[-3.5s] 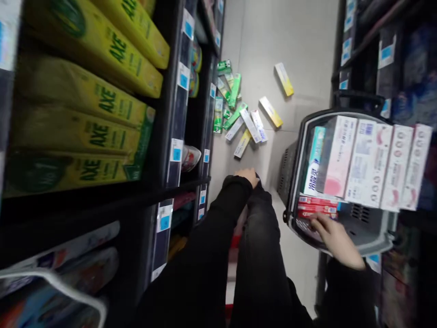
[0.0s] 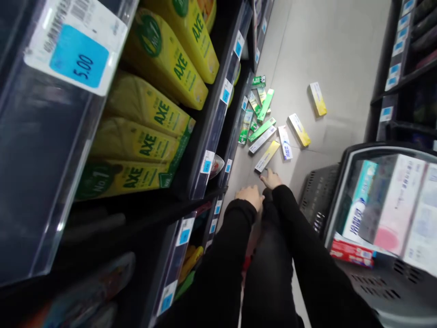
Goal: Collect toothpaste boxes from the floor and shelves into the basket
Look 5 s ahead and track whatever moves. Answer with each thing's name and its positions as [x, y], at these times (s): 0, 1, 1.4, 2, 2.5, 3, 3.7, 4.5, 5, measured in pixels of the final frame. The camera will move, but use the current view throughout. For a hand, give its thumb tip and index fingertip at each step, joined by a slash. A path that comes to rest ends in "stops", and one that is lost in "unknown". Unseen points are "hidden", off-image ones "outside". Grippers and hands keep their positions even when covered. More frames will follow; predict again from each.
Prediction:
yellow and white toothpaste box: [267, 156] [267, 156] [267, 156] [267, 156] [270, 153] [272, 152] [269, 154] [365, 142] hidden
pink and white toothpaste box: [285, 142] [280, 142] [276, 159] stops
green and pale blue toothpaste box: [245, 128] [246, 120] [253, 137] [256, 133] [254, 137] stops
left hand: [263, 196]/[256, 190] [248, 134]/[242, 129] [252, 152]/[247, 146] [256, 146]/[251, 142] [271, 166]/[266, 156] [276, 161]/[270, 153] [271, 165]/[267, 154] [335, 188]/[325, 152] unknown
right hand: [260, 175]/[264, 170] [277, 154]/[284, 148] [288, 142]/[300, 135] [281, 141]/[285, 136] [278, 143]/[277, 144] [278, 144]/[277, 144] [275, 145]/[272, 147] [374, 118]/[358, 134] unknown

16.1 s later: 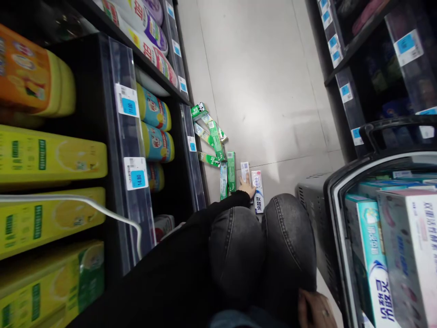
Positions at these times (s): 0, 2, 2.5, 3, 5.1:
pink and white toothpaste box: [257, 191] [302, 128] hidden hidden hidden
yellow and white toothpaste box: [246, 177] [258, 137] [304, 176] hidden hidden
left hand: [257, 187]/[248, 175] [268, 124]/[252, 120] unknown
right hand: [301, 295]/[296, 293] [309, 291]/[301, 289] unknown

